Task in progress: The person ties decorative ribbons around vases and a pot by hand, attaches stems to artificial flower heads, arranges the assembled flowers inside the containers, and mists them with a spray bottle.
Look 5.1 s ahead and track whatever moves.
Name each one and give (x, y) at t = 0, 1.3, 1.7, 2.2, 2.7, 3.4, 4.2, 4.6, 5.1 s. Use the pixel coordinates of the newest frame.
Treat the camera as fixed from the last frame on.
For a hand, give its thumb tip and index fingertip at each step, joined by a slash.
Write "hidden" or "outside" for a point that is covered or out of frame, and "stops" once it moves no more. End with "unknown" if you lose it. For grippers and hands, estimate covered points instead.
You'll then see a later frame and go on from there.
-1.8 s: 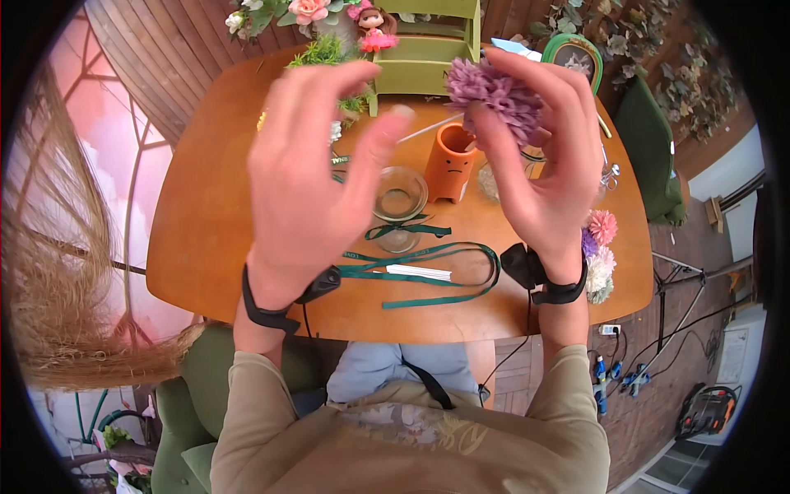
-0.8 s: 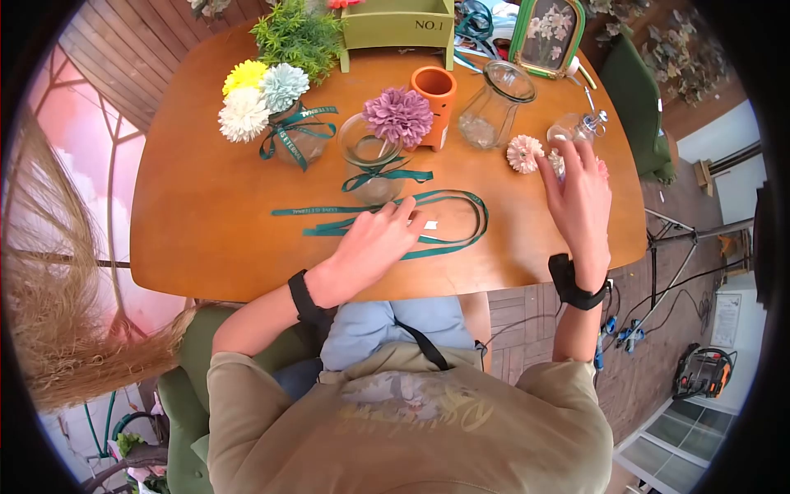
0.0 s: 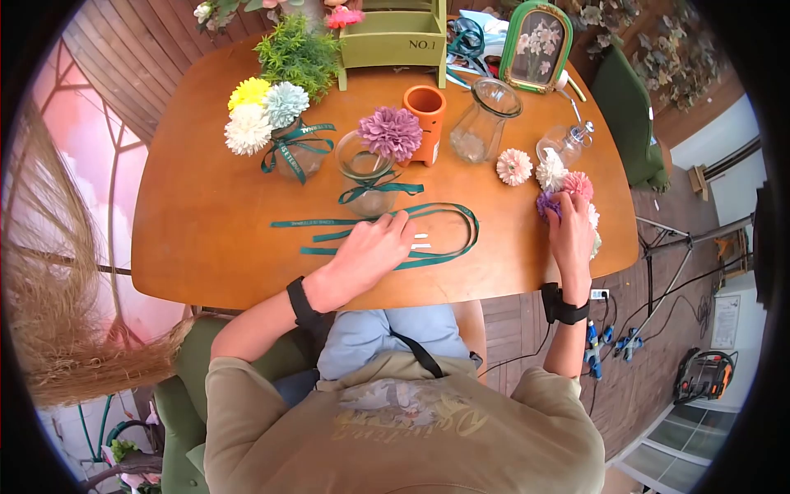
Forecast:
purple artificial flower: (548, 204) outside outside (451, 24) (428, 49) (341, 129) stops
white artificial flower: (592, 220) (592, 220) (592, 220) (592, 220) (592, 220) (592, 220) (592, 220) (566, 229) (532, 239)
thin white flower stem: hidden (378, 83) (383, 84) (409, 62) (330, 116) hidden hidden hidden hidden
left hand: (386, 242)/(394, 233) (379, 71)/(402, 53) (383, 77)/(406, 46) (381, 76)/(403, 54) (369, 74)/(370, 61) (289, 30)/(288, 27) (438, 252)/(452, 241) (389, 252)/(403, 242) (398, 252)/(408, 241)
right hand: (552, 210)/(557, 195) (488, 15)/outside (483, 15)/outside (462, 50)/outside (456, 62)/outside (345, 150)/(326, 95) (569, 208)/(579, 195) (559, 226)/(570, 220) (543, 231)/(549, 226)

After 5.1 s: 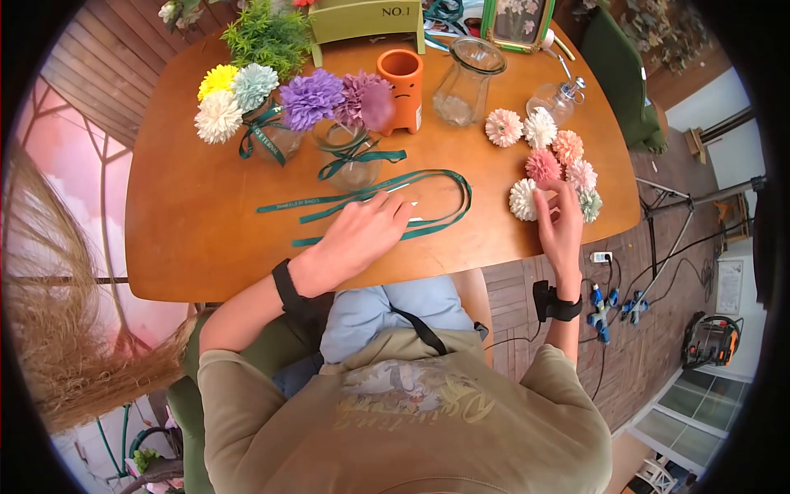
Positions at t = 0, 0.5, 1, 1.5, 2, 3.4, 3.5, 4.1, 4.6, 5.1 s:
white artificial flower: (527, 200) (514, 204) (532, 195) (543, 105) outside outside outside (354, 17) (310, 130) (294, 132)
thin white flower stem: hidden hidden hidden (428, 136) (296, 59) (345, 25) (345, 26) (323, 74) hidden hidden
left hand: (386, 224)/(396, 212) (387, 223)/(391, 215) (392, 220)/(400, 209) (401, 155)/(411, 138) (288, 41)/(319, 15) (320, 50)/(327, 12) (312, 52)/(335, 19) (228, 20)/(229, 9) (204, 23)/(212, 16) (149, 45)/(162, 37)
right hand: (540, 192)/(545, 186) (503, 212)/(524, 191) (533, 199)/(540, 173) (553, 114)/(552, 77) outside (389, 1)/outside (401, 22)/outside (397, 39)/outside (335, 167)/(276, 116) (406, 40)/(393, 19)

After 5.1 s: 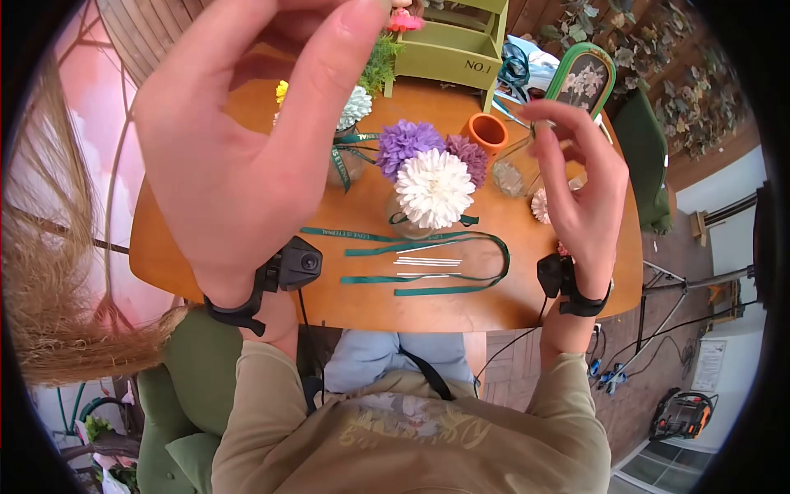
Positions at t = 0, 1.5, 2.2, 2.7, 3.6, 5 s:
mauve artificial flower: (467, 158) (467, 158) (461, 141) (441, 109) stops
purple artificial flower: (407, 143) (407, 143) (405, 125) (389, 93) stops
white artificial flower: (434, 188) (434, 188) (423, 171) (405, 133) stops
glass vase with green bow: (411, 220) (411, 220) (406, 200) (396, 170) (407, 166) (407, 166)
orange pot with a face: (485, 141) (485, 141) (485, 141) (485, 141) (485, 141) (487, 158)
left hand: (342, 14)/(346, 12) (399, 75)/(395, 38) (355, 91)/(352, 44) (336, 130)/(348, 89) (336, 112)/(337, 50) (450, 153)/(474, 104)
right hand: (538, 131)/(535, 109) (509, 181)/(517, 147) (399, 199)/(412, 167) (384, 170)/(419, 152) (526, 156)/(558, 122) (483, 154)/(512, 119)

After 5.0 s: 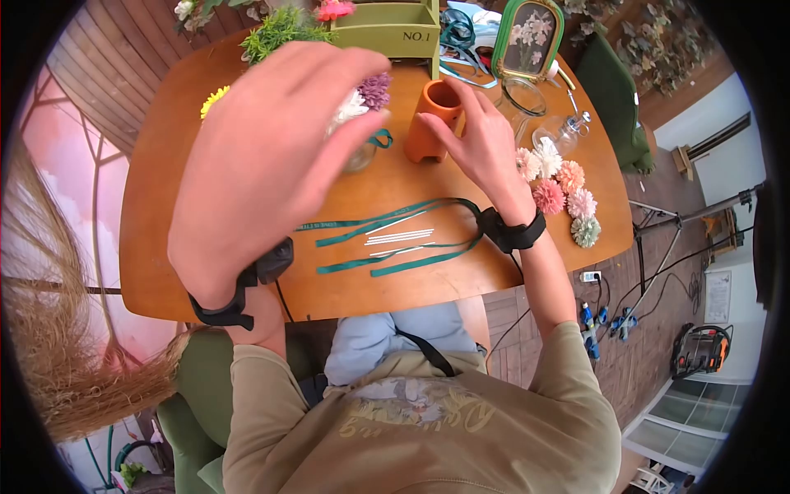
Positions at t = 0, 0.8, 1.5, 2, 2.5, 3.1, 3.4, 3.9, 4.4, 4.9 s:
orange pot with a face: (433, 121) (436, 121) (436, 121) (436, 121) (436, 121) (436, 121) (436, 121) (436, 121) (439, 121) (451, 173)
dark green ribbon: (474, 211) (474, 211) (474, 211) (469, 214) (436, 195) (473, 128) (496, 168) (642, 249) (605, 312) (446, 135)
left hand: (363, 119)/(375, 65) (447, 233)/(453, 226) (411, 249)/(414, 233) (400, 245)/(396, 241) (415, 191)/(407, 186) (284, 143)/(287, 135) (406, 210)/(410, 199) (458, 158)/(409, 99) (455, 133)/(418, 90) (461, 198)/(437, 138)
right hand: (428, 118)/(451, 77) (532, 191)/(547, 177) (544, 205)/(547, 194) (480, 223)/(484, 215) (459, 230)/(462, 216) (623, 148)/(614, 141) (577, 168)/(568, 163) (676, 250)/(663, 247) (634, 313)/(631, 300) (480, 147)/(468, 141)

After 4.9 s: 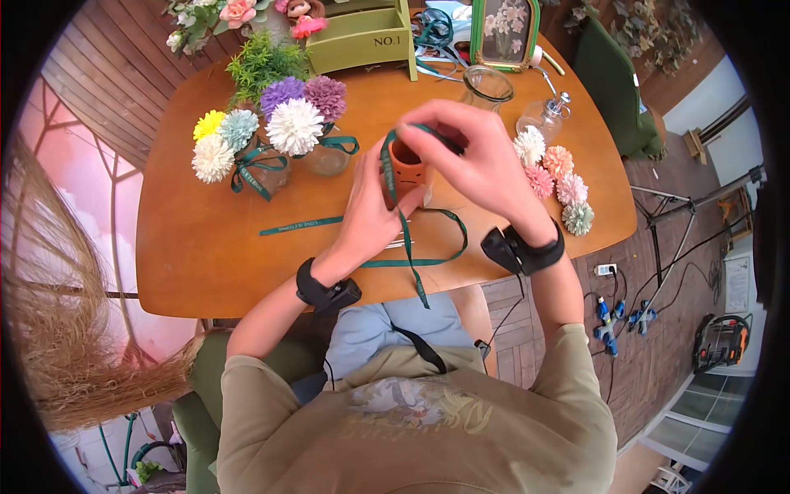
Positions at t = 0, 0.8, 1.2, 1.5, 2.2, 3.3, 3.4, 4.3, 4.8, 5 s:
dark green ribbon: (397, 132) (417, 120) (444, 147) (446, 168) (419, 211) (408, 188) (405, 190) (408, 181) (406, 185) (407, 177)
left hand: (424, 191)/(394, 137) (388, 196)/(383, 198) (387, 189)/(394, 193) (401, 205)/(409, 213) (409, 201)/(410, 207) (391, 174)/(392, 189) (394, 177)/(395, 190) (400, 193)/(406, 183) (401, 195)/(390, 187) (370, 181)/(361, 175)
right hand: (409, 139)/(404, 135) (429, 113)/(431, 121) (457, 152)/(449, 160) (458, 192)/(451, 196) (434, 200)/(422, 199) (424, 207)/(411, 198) (417, 200)/(414, 191) (417, 193)/(415, 196) (415, 195)/(415, 185) (428, 190)/(434, 175)

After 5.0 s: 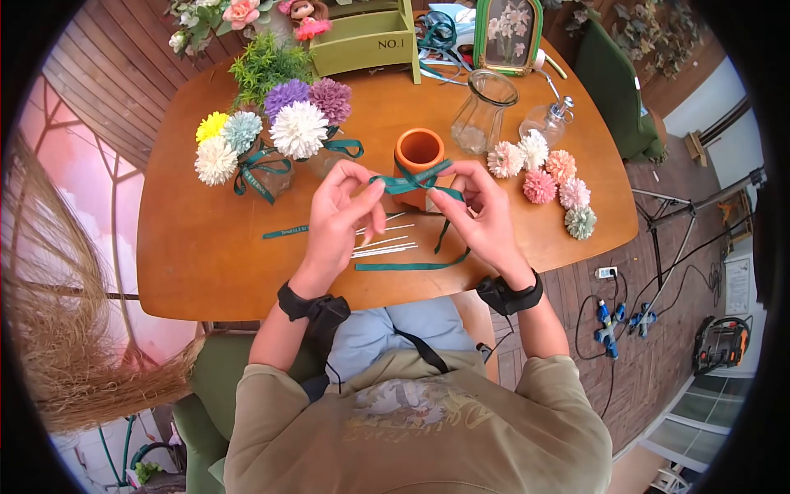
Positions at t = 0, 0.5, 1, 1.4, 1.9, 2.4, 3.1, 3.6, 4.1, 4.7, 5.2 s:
orange pot with a face: (418, 167) (418, 167) (418, 167) (417, 165) (415, 152) (416, 150) (417, 154) stops
left hand: (375, 185)/(366, 179) (362, 187)/(364, 177) (355, 189)/(357, 182) (382, 193)/(359, 203) (383, 195)/(362, 204) (363, 189)/(338, 191) (363, 186)/(341, 189) (358, 179)/(338, 194) (371, 165)/(379, 162) (394, 180)/(382, 179) (388, 175)/(375, 179)
right hand: (433, 195)/(439, 180) (436, 185)/(448, 149) (436, 188)/(445, 149) (418, 191)/(438, 143) (425, 177)/(420, 125) (421, 175)/(427, 127) (418, 181)/(430, 130) (437, 172)/(439, 131) (441, 169)/(438, 137) (440, 171)/(437, 135) (444, 165)/(437, 140)

